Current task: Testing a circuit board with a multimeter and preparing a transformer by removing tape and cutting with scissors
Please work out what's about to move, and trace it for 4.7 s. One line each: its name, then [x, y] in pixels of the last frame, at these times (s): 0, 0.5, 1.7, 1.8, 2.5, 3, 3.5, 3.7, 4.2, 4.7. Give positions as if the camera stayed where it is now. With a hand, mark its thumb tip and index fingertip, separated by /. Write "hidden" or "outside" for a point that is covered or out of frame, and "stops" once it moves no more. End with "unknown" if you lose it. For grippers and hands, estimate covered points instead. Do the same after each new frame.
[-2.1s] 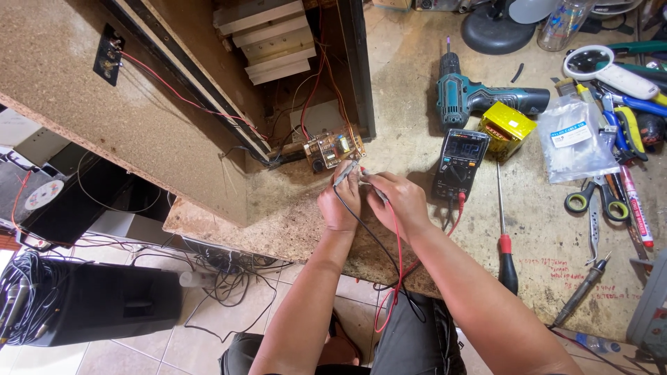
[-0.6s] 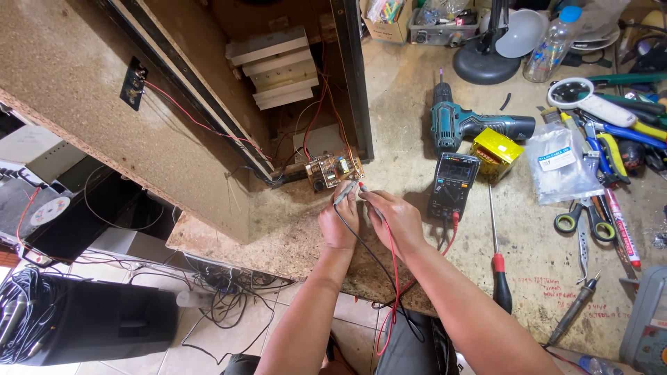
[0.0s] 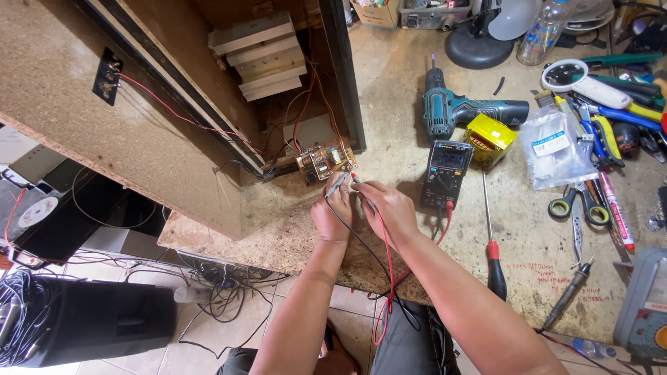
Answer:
multimeter probe with red lead: [366, 195] [370, 196] [386, 188] stops
multimeter probe with black lead: [337, 184] [336, 184] [380, 180] [382, 180] [383, 182] [386, 185] [387, 181] stops
black power plug with cord: hidden hidden [218, 285] [220, 286] [214, 306] [213, 312] [201, 295] [201, 292] [202, 293] [214, 293]
left hand: [347, 180]/[342, 174] [343, 183]/[340, 175] [224, 274]/[222, 275] [226, 274]/[224, 273] [217, 312]/[215, 311] [218, 305]/[215, 305] [207, 288]/[203, 287] [206, 285]/[202, 284] [207, 285]/[203, 284] [220, 286]/[218, 283]
right hand: [360, 197]/[353, 190] [364, 197]/[358, 193] [376, 185]/[378, 178] [380, 184]/[380, 177] [374, 187]/[376, 175] [375, 187]/[377, 174] [382, 183]/[383, 175] stops

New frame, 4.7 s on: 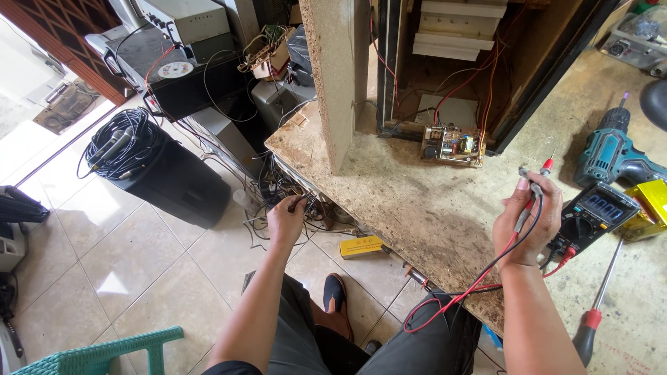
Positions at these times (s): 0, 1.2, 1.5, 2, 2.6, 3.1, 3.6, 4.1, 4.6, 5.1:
multimeter probe with red lead: [536, 189] [539, 187] [541, 189] [542, 188] [546, 186] [548, 184] [548, 186] [557, 188] [539, 193] [541, 189]
multimeter probe with black lead: [532, 182] [536, 180] [538, 182] [539, 183] [548, 185] [549, 185] [550, 185] [560, 190] [532, 203] [540, 196]
left hand: [303, 200]/[300, 197] [311, 199]/[307, 198] [313, 199]/[307, 195] [362, 220]/[359, 207] [366, 226]/[361, 207] [368, 226]/[362, 206] [366, 227]/[361, 207] [363, 230]/[357, 208] [440, 220]/[437, 209] [459, 220]/[460, 204]
right hand: [527, 183]/[530, 176] [521, 180]/[526, 174] [522, 180]/[526, 174] [524, 182]/[528, 174] [520, 183]/[529, 174] [518, 183]/[527, 171] [517, 183]/[528, 171] [523, 185]/[532, 173] [499, 193]/[510, 179] [505, 188]/[512, 176]

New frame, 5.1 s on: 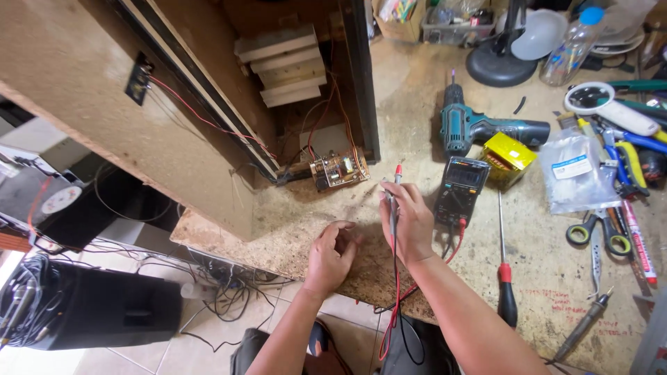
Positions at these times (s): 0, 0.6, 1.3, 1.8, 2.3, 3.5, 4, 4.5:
multimeter probe with red lead: [396, 191] [372, 196] [364, 216] stops
multimeter probe with black lead: [391, 201] [357, 196] [357, 211] [353, 206] stops
transformer wrapped in yellow tape: [508, 158] [508, 158] [508, 158] [502, 159] [545, 165] [351, 244] stops
left hand: [360, 239]/[353, 225] [355, 239]/[348, 227] [354, 241]/[352, 232] [367, 246]/[351, 247] [375, 270]/[387, 258] [359, 267]/[330, 224] [353, 267]/[327, 218] [349, 264]/[331, 221]
right hand: [381, 196]/[379, 185] [375, 202]/[370, 191] [402, 210]/[391, 195] [537, 168]/[479, 140] [557, 194]/[554, 138] [364, 254]/[332, 223] [346, 261]/[341, 255] [345, 264]/[348, 265]

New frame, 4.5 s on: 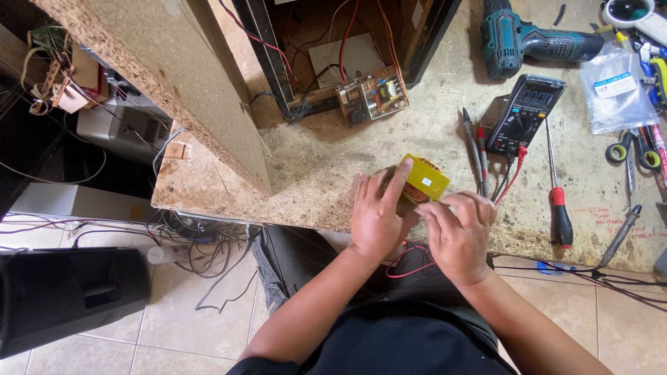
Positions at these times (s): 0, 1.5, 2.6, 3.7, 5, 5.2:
left hand: [418, 207]/[407, 160] [430, 182]/[423, 155] [437, 155]/[427, 146] [436, 153]/[426, 146] [434, 172]/[428, 152] [429, 176]/[424, 155]
right hand: [421, 208]/[426, 209] [428, 214]/[428, 212] [427, 198]/[429, 214] [432, 213]/[434, 213] [452, 195]/[463, 211] [450, 194]/[447, 207]

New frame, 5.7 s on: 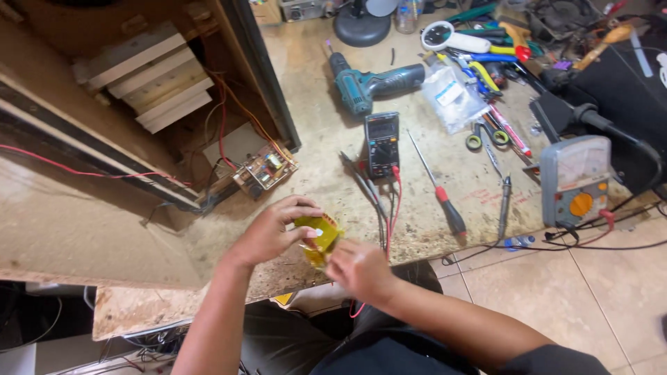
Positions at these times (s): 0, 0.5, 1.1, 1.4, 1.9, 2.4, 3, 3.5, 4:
transformer wrapped in yellow tape: [318, 237] [311, 235] [308, 235] [298, 241] [303, 239] [308, 238] [305, 241] stops
scissors with black and yellow-green handles: [484, 129] [484, 129] [489, 134] [497, 141] [483, 153] [478, 152] [475, 154] [502, 155] [501, 149]
left hand: [315, 234]/[321, 214] [331, 261]/[295, 261] [297, 266]/[293, 259] [294, 264]/[278, 261] [309, 272]/[313, 260] [314, 269]/[316, 257] [300, 267]/[303, 263] [301, 270]/[303, 268] [296, 271]/[296, 267]
right hand: [327, 260]/[335, 267] [422, 186]/[418, 181] [483, 147]/[495, 139] [499, 151]/[513, 152] [486, 170]/[496, 160] [482, 168]/[492, 162] [481, 169]/[489, 165] [519, 164]/[530, 156] [509, 176]/[504, 146]

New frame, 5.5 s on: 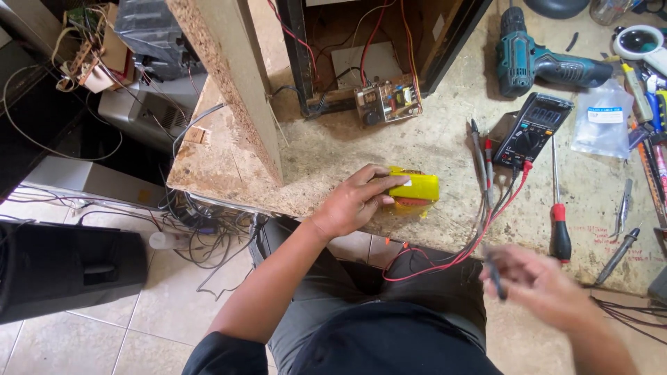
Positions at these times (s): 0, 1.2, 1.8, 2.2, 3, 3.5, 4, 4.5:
transformer wrapped in yellow tape: [414, 190] [416, 176] [414, 176] [413, 174] [411, 174] [413, 177] [415, 170] [412, 168]
scissors with black and yellow-green handles: [493, 271] [416, 234] [470, 210] [495, 197] [519, 202] stops
piece of yellow tape: hidden hidden hidden hidden hidden [463, 164] [473, 154] hidden
left hand: [389, 197]/[405, 178] [389, 171]/[400, 157] [388, 172]/[398, 159] [387, 169]/[398, 156] [415, 205]/[397, 151] [420, 202]/[402, 155] [423, 190]/[399, 147] [417, 192]/[396, 147]
right hand: [488, 286]/[478, 256] [418, 261]/[410, 240] [458, 240]/[464, 220] [508, 221]/[498, 213] [448, 180]/[447, 182] [440, 187]/[453, 201] [458, 166]/[460, 165] [435, 183]/[430, 180]

